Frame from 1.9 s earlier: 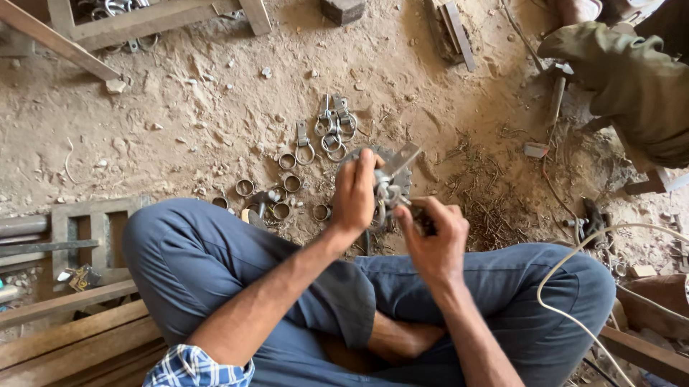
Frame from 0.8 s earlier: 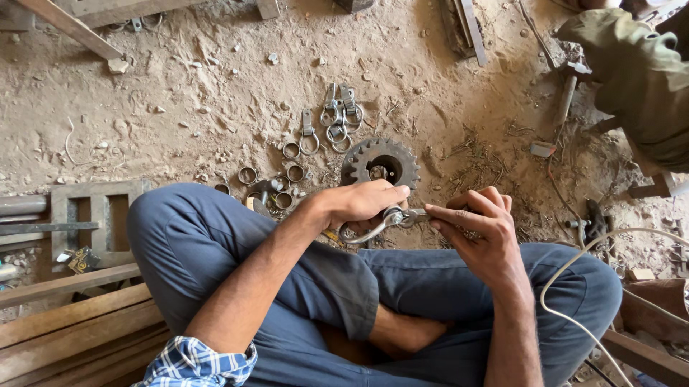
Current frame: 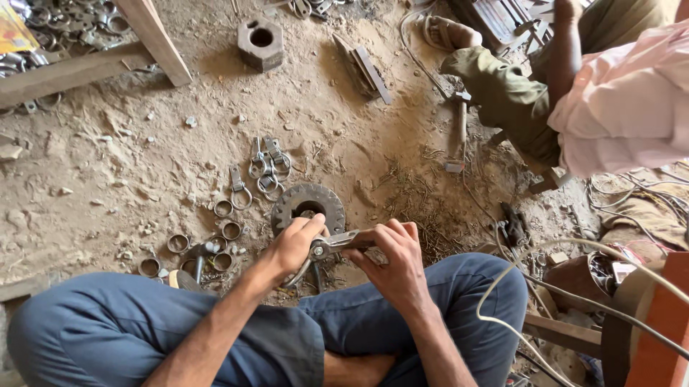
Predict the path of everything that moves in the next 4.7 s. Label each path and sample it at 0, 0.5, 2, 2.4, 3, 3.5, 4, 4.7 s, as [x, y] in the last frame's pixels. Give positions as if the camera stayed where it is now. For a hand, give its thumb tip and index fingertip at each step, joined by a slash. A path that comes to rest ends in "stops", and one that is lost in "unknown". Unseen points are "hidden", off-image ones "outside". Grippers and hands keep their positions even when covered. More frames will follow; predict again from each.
metal ring hanger with bolted flat bracket: [318, 248] [308, 235] [335, 251] [335, 232] [324, 240] [325, 264] [327, 271] [326, 260]
small open-ended steel wrench: [358, 245] [337, 244] [363, 251] [363, 243] [367, 241] [356, 260] [350, 265] [363, 253]
left hand: [320, 215]/[325, 245] [281, 203]/[306, 219] [339, 219]/[335, 248] [316, 200]/[339, 228] [322, 210]/[326, 239] [334, 236]/[319, 265] [337, 243]/[319, 266] [328, 232]/[323, 244]
right hand: [344, 254]/[358, 242] [329, 248]/[343, 239] [347, 257]/[365, 246] [344, 248]/[368, 243] [354, 249]/[373, 239] [345, 272]/[360, 257] [338, 278]/[352, 263] [342, 275]/[351, 258]

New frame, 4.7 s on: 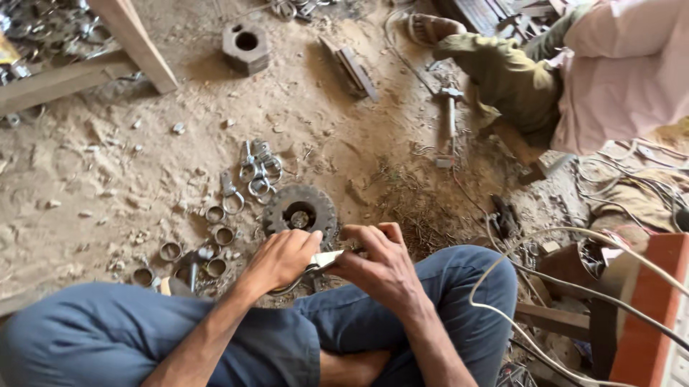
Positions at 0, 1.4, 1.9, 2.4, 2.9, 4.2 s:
metal ring hanger with bolted flat bracket: [315, 262] [318, 227] [311, 258] [311, 285] [318, 266] [318, 197]
small open-ended steel wrench: [352, 254] [335, 239] [331, 258] [302, 292] [315, 276] [363, 224]
left hand: [316, 234]/[312, 246] [299, 199]/[319, 217] [319, 224]/[315, 259] [325, 257]/[306, 274] [325, 234]/[317, 241] [326, 214]/[321, 208]
right hand: [331, 277]/[340, 260] [329, 244]/[349, 231] [337, 261]/[352, 244] [321, 293]/[328, 273] [331, 273]/[342, 257] [377, 209]/[370, 221]

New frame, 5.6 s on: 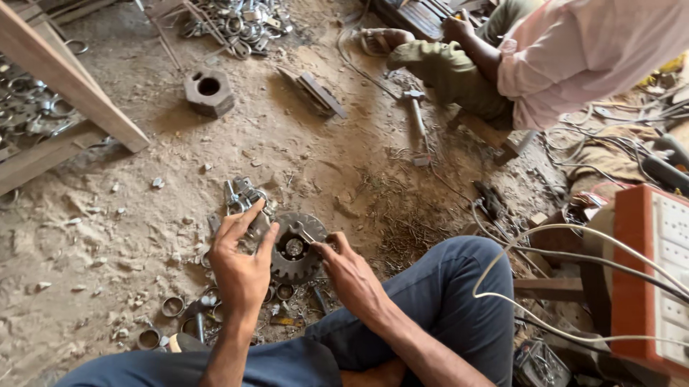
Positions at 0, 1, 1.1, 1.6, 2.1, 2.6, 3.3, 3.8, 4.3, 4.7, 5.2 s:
metal ring hanger with bolted flat bracket: [252, 213] [270, 238] [282, 232] [334, 254] [341, 247] [337, 254] [372, 228] [317, 245] [215, 212] [240, 244] [260, 246]
small open-ended steel wrench: [306, 235] [283, 252] stops
left hand: [274, 228]/[260, 205] [290, 237]/[268, 228] [297, 244]/[276, 229] [319, 266]/[308, 234] [284, 232]/[281, 220] [282, 229]/[282, 222] [322, 258]/[308, 211] [317, 249]/[323, 246] [196, 207]/[214, 214] [218, 230]/[228, 231] [226, 224]/[225, 222]
right hand: [325, 265]/[313, 242] [318, 249]/[314, 227] [319, 245]/[319, 222] [344, 250]/[345, 241] [354, 235]/[361, 231] [346, 243]/[351, 238] [376, 216]/[383, 223] [351, 237]/[353, 215] [352, 232]/[349, 213] [346, 234]/[342, 217] [321, 260]/[321, 233]

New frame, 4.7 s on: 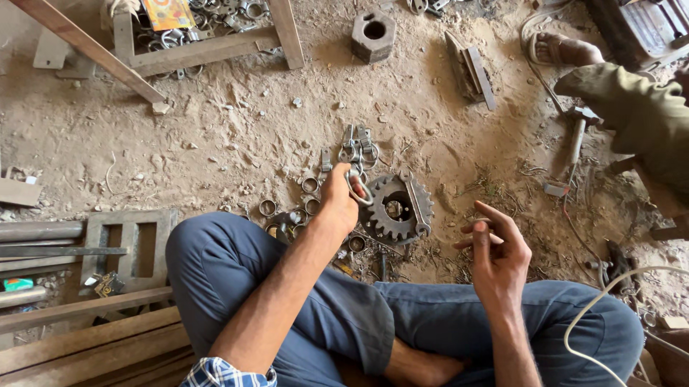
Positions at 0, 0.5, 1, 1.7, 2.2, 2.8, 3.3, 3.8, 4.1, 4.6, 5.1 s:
metal ring hanger with bolted flat bracket: [358, 186] [381, 195] [413, 208] [416, 229] [380, 196] [384, 195] [383, 200] [383, 205] [383, 209] [398, 204] [393, 203]
small open-ended steel wrench: [416, 204] [416, 204] [416, 204] [416, 204] [416, 204] [416, 204] [432, 196] [444, 209] [441, 211] [461, 216] [452, 221]
left hand: [347, 165]/[354, 170] [362, 162]/[360, 160] [406, 187]/[401, 187] [415, 245]/[419, 216] [381, 210]/[368, 196] [386, 209]/[365, 184] [385, 215]/[371, 186] [374, 237]/[370, 192] [373, 239]/[365, 193] [376, 229]/[383, 190] [367, 222]/[373, 184]
right hand: [478, 223]/[479, 204] [434, 235]/[444, 210] [430, 232]/[433, 221] [447, 232]/[440, 227] [418, 251]/[444, 214] [412, 239]/[449, 199] [436, 216]/[435, 213] [454, 225]/[444, 227] [454, 227]/[444, 230] [495, 211]/[487, 218] [461, 231]/[462, 218]

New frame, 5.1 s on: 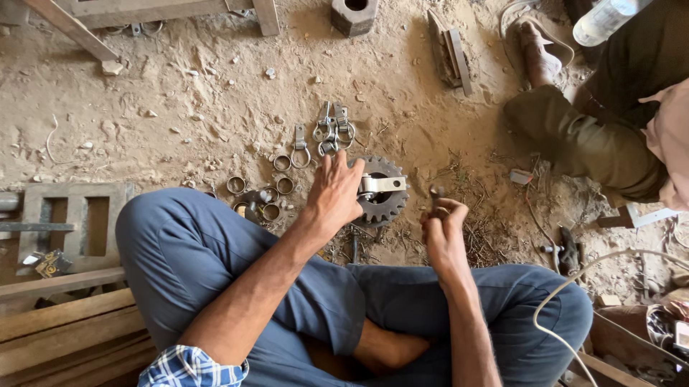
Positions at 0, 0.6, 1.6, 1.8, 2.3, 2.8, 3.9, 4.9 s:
metal ring hanger with bolted flat bracket: [372, 186] [380, 184] [351, 190] [346, 191] [345, 194] [346, 192] [343, 190] [351, 186]
small open-ended steel wrench: [436, 206] [438, 213] [435, 212] [428, 214] [445, 222] [434, 225] [424, 224] [432, 216]
left hand: [345, 204]/[353, 165] [375, 199]/[370, 169] [417, 203]/[404, 201] [402, 200]/[409, 198] [395, 203]/[412, 197] [390, 202]/[413, 192] [389, 206]/[409, 199] [400, 193]/[421, 185]
right hand: [439, 217]/[441, 203] [430, 211]/[436, 189] [408, 204]/[427, 211] [406, 206]/[419, 212] [415, 209]/[414, 210] [415, 212]/[416, 226] [412, 212]/[411, 222] [421, 208]/[421, 212]

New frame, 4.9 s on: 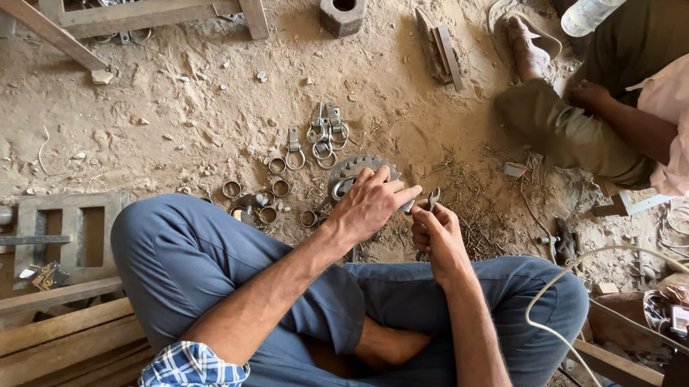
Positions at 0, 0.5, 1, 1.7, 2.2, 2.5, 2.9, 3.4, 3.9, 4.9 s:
left hand: [395, 194]/[416, 185] [398, 193]/[414, 180] [398, 194]/[413, 180] [395, 193]/[397, 185] [390, 191]/[389, 188] [391, 191]/[391, 187] [389, 192]/[390, 188] [389, 193]/[386, 191] [388, 192]/[389, 188] [391, 195]/[403, 186]
right hand: [416, 208]/[417, 212] [414, 209]/[414, 213] [412, 210]/[412, 217] [408, 212]/[406, 217] [406, 212]/[404, 215] stops

